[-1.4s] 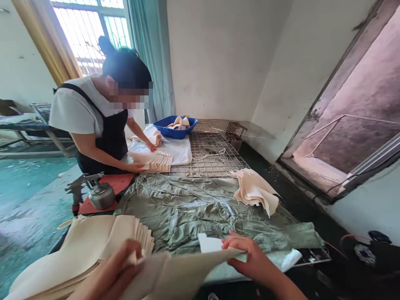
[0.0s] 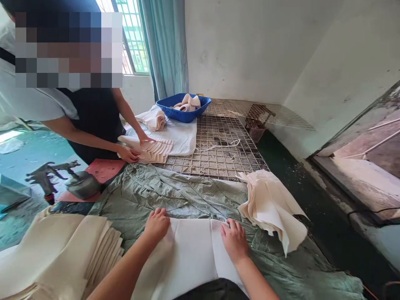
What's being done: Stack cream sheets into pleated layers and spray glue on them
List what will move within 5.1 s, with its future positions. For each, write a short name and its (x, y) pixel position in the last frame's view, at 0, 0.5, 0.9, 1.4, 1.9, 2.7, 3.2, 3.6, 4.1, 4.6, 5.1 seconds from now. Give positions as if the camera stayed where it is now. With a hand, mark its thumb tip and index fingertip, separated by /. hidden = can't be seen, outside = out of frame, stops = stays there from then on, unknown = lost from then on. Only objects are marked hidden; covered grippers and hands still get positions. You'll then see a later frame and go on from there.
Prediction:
cream fabric sheet: (191, 253) (174, 270) (174, 270) (174, 270) (174, 270) (174, 270) (174, 270) (174, 270) hidden hidden hidden
cream fabric sheet: (56, 254) (56, 254) (56, 254) (56, 254) (37, 271) (12, 282) outside outside (195, 248) (191, 258) (192, 257)
left hand: (168, 219)/(168, 224) (53, 237)/(68, 228) (64, 239)/(78, 230) (45, 250)/(68, 225) (40, 267)/(71, 230) (1, 284)/(31, 264) unknown
right hand: (224, 229)/(220, 224) (207, 241)/(206, 234) (155, 266)/(152, 257) (81, 244)/(84, 228) (87, 241)/(87, 226) (23, 280)/(24, 279) outside outside (228, 234)/(218, 225) (225, 239)/(218, 231) (225, 239)/(217, 231)

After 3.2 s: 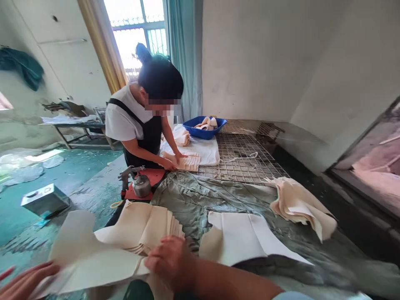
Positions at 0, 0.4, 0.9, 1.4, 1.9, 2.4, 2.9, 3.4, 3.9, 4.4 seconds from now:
cream fabric sheet: (97, 262) (214, 253) (242, 231) (239, 240) (241, 238) (242, 245) stops
cream fabric sheet: (138, 225) (138, 225) (138, 225) (138, 225) (138, 225) (138, 225) (138, 225) (127, 236) (105, 244) (241, 261)
right hand: (149, 272)/(144, 266) (283, 233)/(287, 216) (269, 221)/(258, 215) (266, 227)/(258, 222) (266, 226)/(257, 221) (251, 263)/(250, 230) (252, 256)/(253, 232) (168, 228)/(167, 208) (141, 261)/(132, 257) (293, 236)/(287, 227)

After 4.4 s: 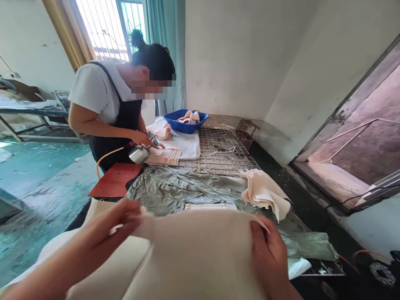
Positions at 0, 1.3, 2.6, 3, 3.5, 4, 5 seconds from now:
cream fabric sheet: (197, 254) (218, 229) (210, 241) (210, 241) (210, 241) hidden hidden
cream fabric sheet: (100, 254) (100, 254) (100, 254) (101, 240) (38, 280) (194, 239) (208, 241)
left hand: (150, 211)/(152, 207) (188, 215)/(188, 218) (161, 212)/(160, 208) (106, 218)/(120, 206) unknown
right hand: (249, 223)/(245, 216) (239, 212)/(234, 214) (224, 249)/(229, 227) (180, 230)/(179, 213) (69, 299)/(60, 299) (240, 210)/(243, 197) (240, 222)/(234, 221)

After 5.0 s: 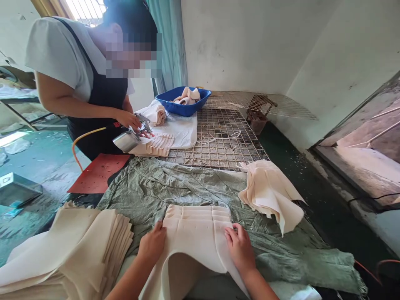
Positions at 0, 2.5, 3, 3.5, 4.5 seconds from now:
cream fabric sheet: (69, 243) outside (193, 254) (194, 254) (185, 264)
left hand: (160, 234)/(165, 233) (52, 250)/(71, 240) (160, 239)/(165, 224) (164, 235)/(169, 231) (147, 260)/(157, 235)
right hand: (229, 233)/(223, 229) (209, 280)/(216, 249) (225, 238)/(220, 236) (227, 234)/(222, 233) (210, 288)/(214, 238)

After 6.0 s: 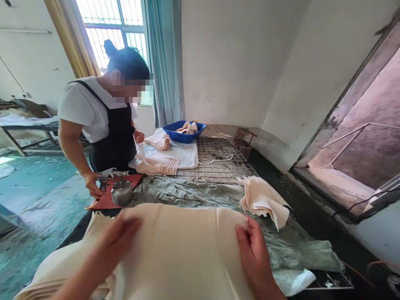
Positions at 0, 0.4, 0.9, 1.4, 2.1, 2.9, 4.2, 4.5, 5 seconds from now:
cream fabric sheet: (181, 254) (210, 260) (211, 263) (212, 263) (207, 264) (207, 264) hidden hidden hidden
cream fabric sheet: hidden (97, 250) (97, 250) (97, 250) (97, 250) (95, 255) (168, 278) (217, 260) (213, 264)
left hand: (138, 220)/(139, 216) (186, 241)/(186, 224) (186, 238)/(188, 237) (190, 250)/(197, 243) (191, 284)/(188, 249) (118, 228)/(126, 226) (138, 227)/(138, 223) (189, 236)/(193, 229) (184, 246)/(187, 240)
right hand: (238, 228)/(236, 217) (240, 238)/(234, 238) (240, 238)/(234, 237) (232, 247)/(227, 236) (230, 288)/(227, 244) (187, 234)/(185, 229) (227, 232)/(232, 218) (244, 236)/(242, 236) (244, 242)/(240, 242)

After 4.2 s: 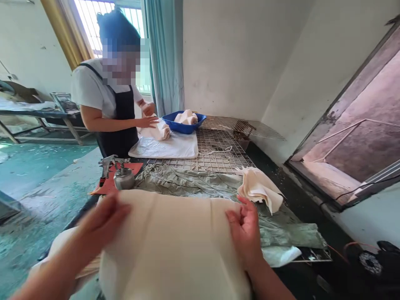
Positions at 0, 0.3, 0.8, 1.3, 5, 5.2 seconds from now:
cream fabric sheet: (175, 248) (215, 238) (212, 242) (212, 242) hidden hidden
metal glue spray gun: (122, 178) (122, 178) (122, 178) (122, 178) (258, 255) (248, 242)
left hand: (146, 206)/(144, 204) (190, 218)/(194, 212) (185, 226)/(188, 222) (193, 234)/(197, 228) (231, 252)/(228, 234) (230, 252)/(227, 235)
right hand: (228, 210)/(233, 199) (241, 218)/(239, 218) (241, 223)/(236, 223) (236, 224)/(230, 223) (270, 251)/(262, 240) (246, 216)/(244, 217)

